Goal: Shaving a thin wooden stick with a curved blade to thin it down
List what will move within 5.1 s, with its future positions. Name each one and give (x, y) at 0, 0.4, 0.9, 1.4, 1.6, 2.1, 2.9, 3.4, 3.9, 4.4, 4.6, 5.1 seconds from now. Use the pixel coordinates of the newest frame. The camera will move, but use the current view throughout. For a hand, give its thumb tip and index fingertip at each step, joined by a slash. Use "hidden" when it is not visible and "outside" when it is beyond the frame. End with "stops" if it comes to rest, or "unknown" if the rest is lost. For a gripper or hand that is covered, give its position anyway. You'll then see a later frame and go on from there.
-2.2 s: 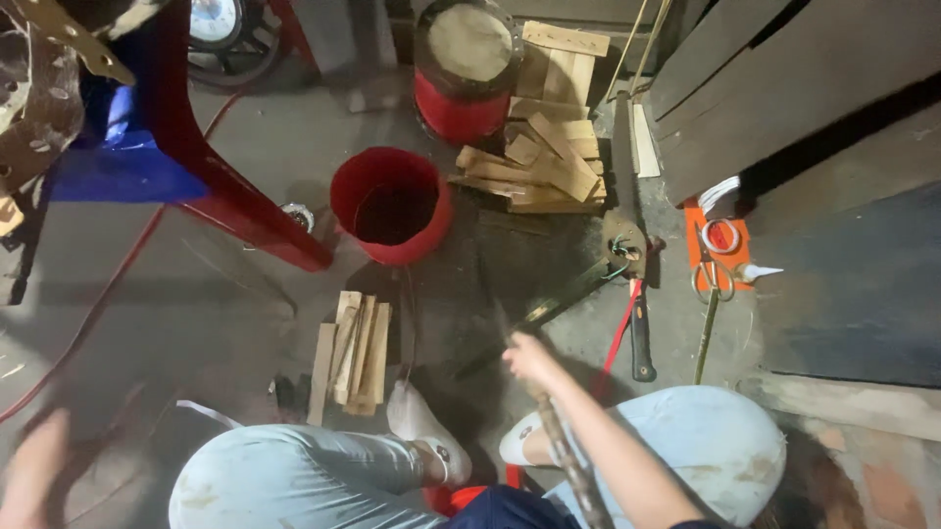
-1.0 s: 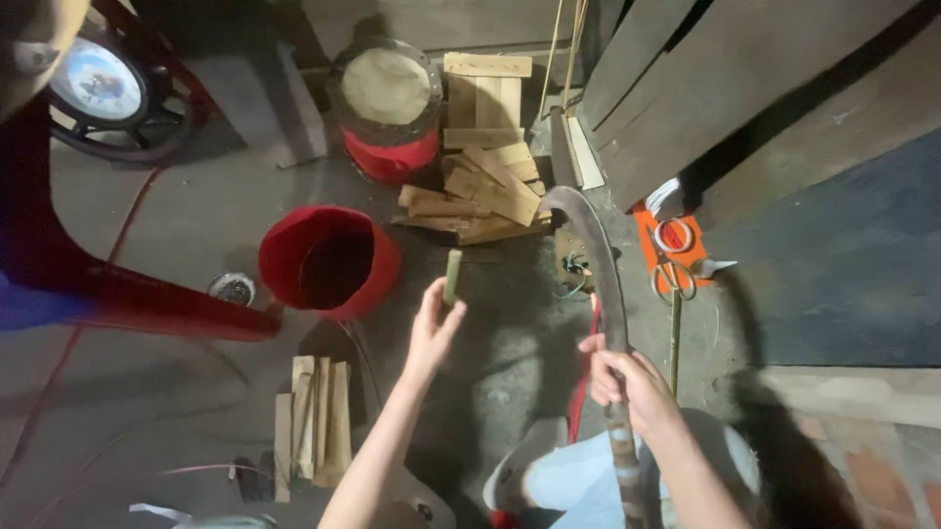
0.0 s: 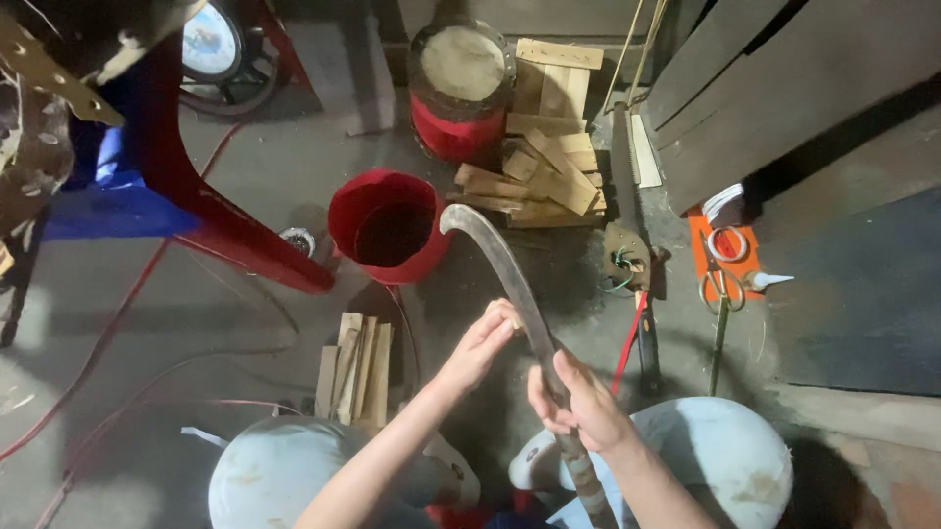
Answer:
curved billhook blade: (544, 353) (542, 357) (537, 360) (525, 373) (521, 373) (531, 365) (531, 366) (532, 366) (541, 361) (552, 352) (554, 359) (542, 357)
green bamboo stick: (507, 317) (493, 324) (487, 324) (488, 325) (488, 325) (485, 325) (487, 326) (489, 328) (496, 324) (519, 317) stops
left hand: (510, 327)/(522, 337) (516, 339)/(519, 347) (516, 342)/(514, 350) (514, 350)/(519, 352) (511, 353)/(521, 351) (512, 349)/(513, 356) (517, 351)/(512, 360) (523, 354)/(522, 360) (529, 352)/(532, 343) (471, 314)/(462, 301) (494, 319)/(488, 306) (535, 318)/(530, 336)
right hand: (556, 353)/(518, 377) (553, 361)/(523, 385) (545, 370)/(536, 413) (522, 393)/(524, 338) (519, 399)/(520, 346) (542, 380)/(509, 336) (539, 388)/(515, 348) (542, 392)/(527, 349) (551, 393)/(540, 367) (538, 362)/(539, 324) (526, 364)/(531, 342) (517, 385)/(525, 358)

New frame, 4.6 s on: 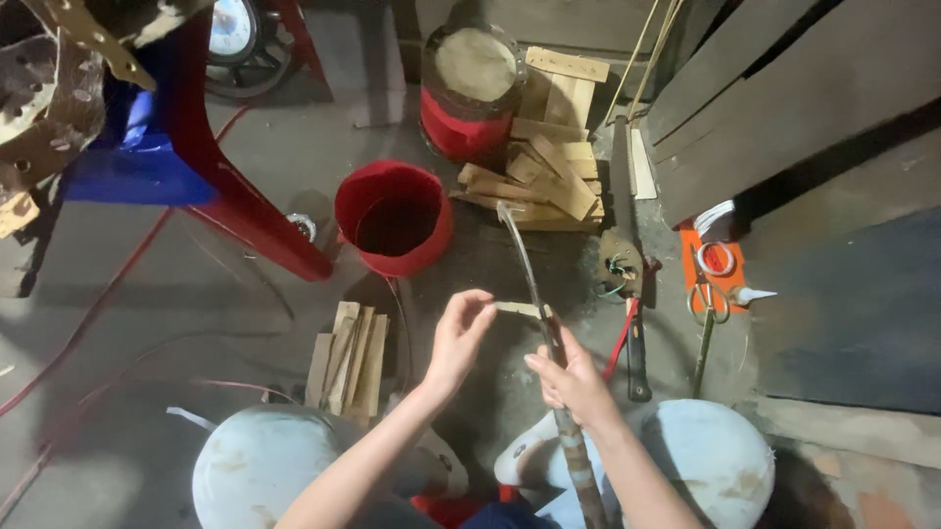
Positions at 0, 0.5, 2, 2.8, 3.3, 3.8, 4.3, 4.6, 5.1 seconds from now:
curved billhook blade: (553, 350) (542, 347) (555, 344) (554, 345) (553, 344) (552, 348) (554, 343) (547, 379) (544, 372)
green bamboo stick: (518, 309) (520, 315) (512, 311) (512, 312) (510, 310) (508, 315) (520, 297) (535, 293) (539, 278)
left hand: (496, 309)/(490, 296) (534, 312)/(528, 329) (531, 321)/(514, 329) (532, 322)/(507, 328) (531, 322)/(511, 329) (536, 322)/(515, 331) (469, 283)/(454, 261) (544, 328)/(533, 289) (554, 289)/(538, 294)
right hand: (525, 353)/(531, 332) (515, 372)/(525, 347) (560, 369)/(542, 377) (559, 371)/(541, 377) (556, 371)/(534, 357) (545, 363)/(536, 323) (541, 340)/(540, 329) (523, 323)/(521, 329) (524, 323)/(520, 306)

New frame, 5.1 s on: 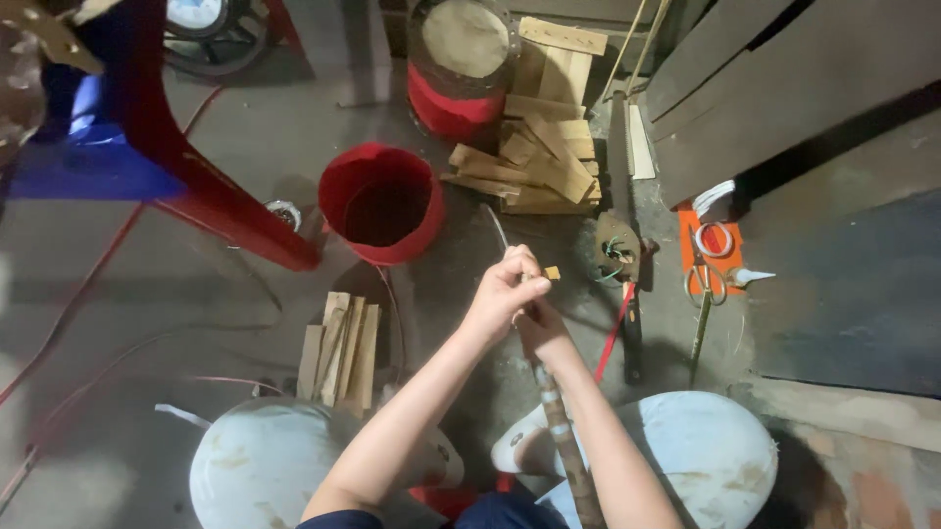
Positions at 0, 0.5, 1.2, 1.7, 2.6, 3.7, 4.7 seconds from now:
curved billhook blade: (541, 364) (541, 357) (538, 370) (548, 361) (574, 328) (579, 308) (554, 327)
green bamboo stick: (537, 273) (534, 263) (540, 244) (508, 239) (518, 296) (535, 280) (542, 254)
left hand: (552, 284)/(535, 289) (542, 260)/(526, 277) (541, 225)/(529, 244) (530, 235)/(517, 233) (545, 301)/(555, 297) (537, 278)/(520, 246) (568, 251)/(539, 249)
right hand: (521, 315)/(516, 297) (514, 301)/(519, 277) (514, 313)/(524, 289) (530, 314)/(535, 331) (596, 300)/(569, 363) (598, 264)/(561, 333) (561, 265)/(531, 277)

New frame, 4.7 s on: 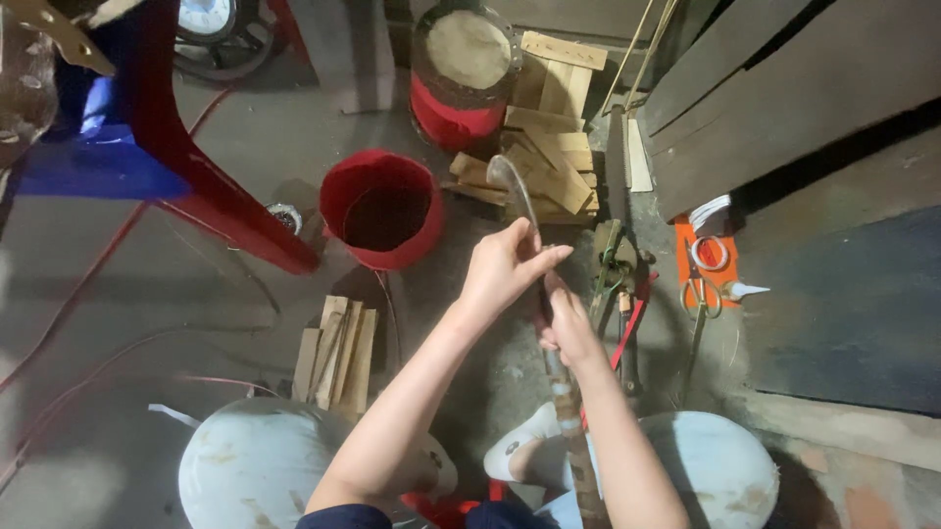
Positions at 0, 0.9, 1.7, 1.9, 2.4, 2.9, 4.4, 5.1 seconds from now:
curved billhook blade: (548, 331) (547, 334) (555, 328) (552, 335) (557, 332) (565, 329) (528, 354) (545, 344)
green bamboo stick: (538, 257) (538, 251) (544, 256) (543, 260) (543, 260) (546, 262) (519, 247) (555, 249)
left hand: (563, 255)/(535, 253) (540, 246)/(524, 260) (533, 247)/(526, 263) (532, 250)/(526, 268) (518, 250)/(517, 267) (501, 251)/(505, 268) (485, 246)/(481, 263) (514, 240)/(529, 261)
right hand: (557, 269)/(527, 280) (550, 276)/(535, 269) (555, 272)/(539, 280) (548, 277)/(534, 280) (554, 274)/(538, 292) (570, 267)/(558, 314) (499, 287)/(501, 299) (533, 277)/(523, 303)

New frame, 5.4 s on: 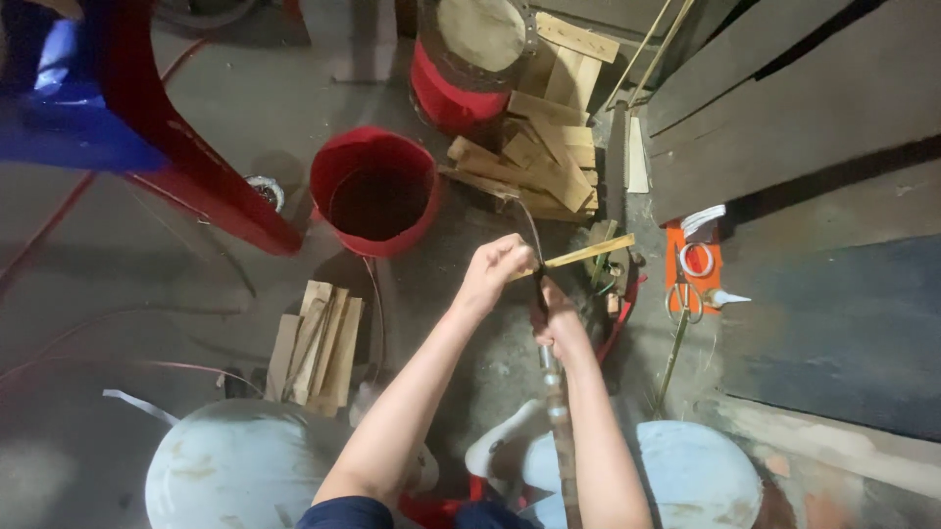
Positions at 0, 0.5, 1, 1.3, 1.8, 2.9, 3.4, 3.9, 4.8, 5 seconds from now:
curved billhook blade: (547, 350) (531, 368) (522, 382) (528, 368) (527, 366) (529, 381) (709, 381) (684, 376) (508, 380) (537, 362)
green bamboo stick: (573, 257) (559, 251) (564, 262) (561, 256) (556, 254) (527, 298) (491, 342) stops
flat yellow-green bamboo strip: (597, 282) (597, 282) (597, 282) (597, 282) (597, 282) (597, 282) (597, 282) (588, 286) (645, 364) (623, 350)
thin pale bamboo strip: hidden hidden hidden hidden (448, 256) (432, 251) (430, 286) stops
left hand: (523, 252)/(526, 275) (543, 243)/(529, 269) (553, 273)/(533, 269) (503, 243)/(506, 267) (413, 233)/(448, 263) (435, 195)/(449, 232) (561, 376)/(561, 352) (537, 338)/(531, 343) (457, 361)/(451, 374) (437, 355)/(432, 366)
right hand: (542, 277)/(534, 301) (515, 306)/(517, 303) (499, 334)/(499, 312) (512, 294)/(502, 303) (519, 285)/(509, 301) (531, 292)/(519, 330) (733, 363)/(683, 341) (700, 357)/(661, 337) (499, 381)/(489, 340) (530, 364)/(529, 328)

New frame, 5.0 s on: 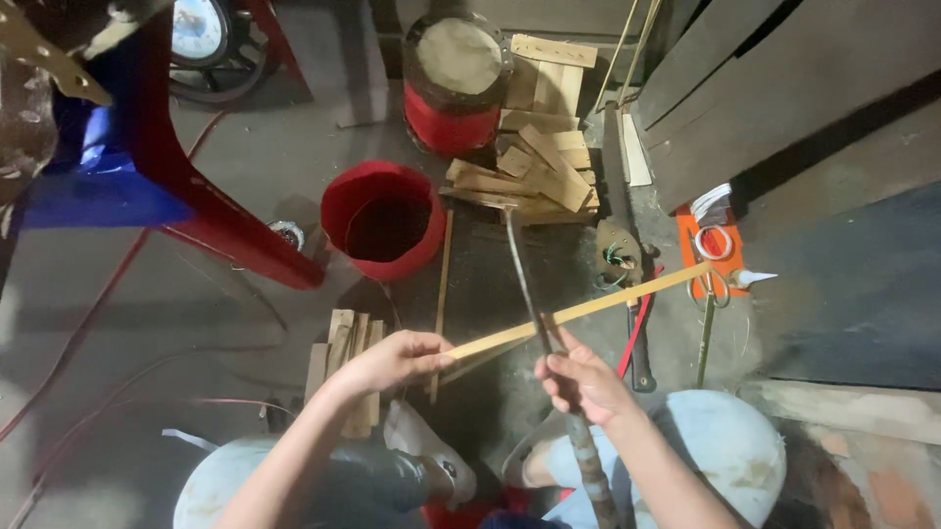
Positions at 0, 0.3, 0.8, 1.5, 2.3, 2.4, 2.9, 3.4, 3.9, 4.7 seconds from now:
curved billhook blade: (551, 360) (601, 345) (635, 338) (599, 343) (547, 363) (544, 363) (539, 365) (533, 369) (543, 366) (543, 371)
flat yellow-green bamboo strip: (576, 312) (549, 313) (527, 290) (552, 314) (578, 299) (578, 303) (544, 288) (574, 304) (549, 301) (550, 289)
left hand: (450, 361)/(447, 372) (414, 359)/(412, 369) (411, 341)/(411, 353) (417, 351)/(423, 358) (449, 346)/(444, 359) (450, 348)/(446, 359) (440, 337)/(434, 346) (460, 352)/(457, 361) (440, 345)/(434, 354) (454, 344)/(463, 353)
right hand: (545, 362)/(541, 328) (594, 344)/(590, 311) (629, 333)/(616, 301) (593, 340)/(589, 312) (540, 358)/(534, 332) (537, 360)/(529, 336) (534, 366)/(527, 334) (522, 370)/(519, 332) (538, 370)/(534, 330) (531, 378)/(567, 319)

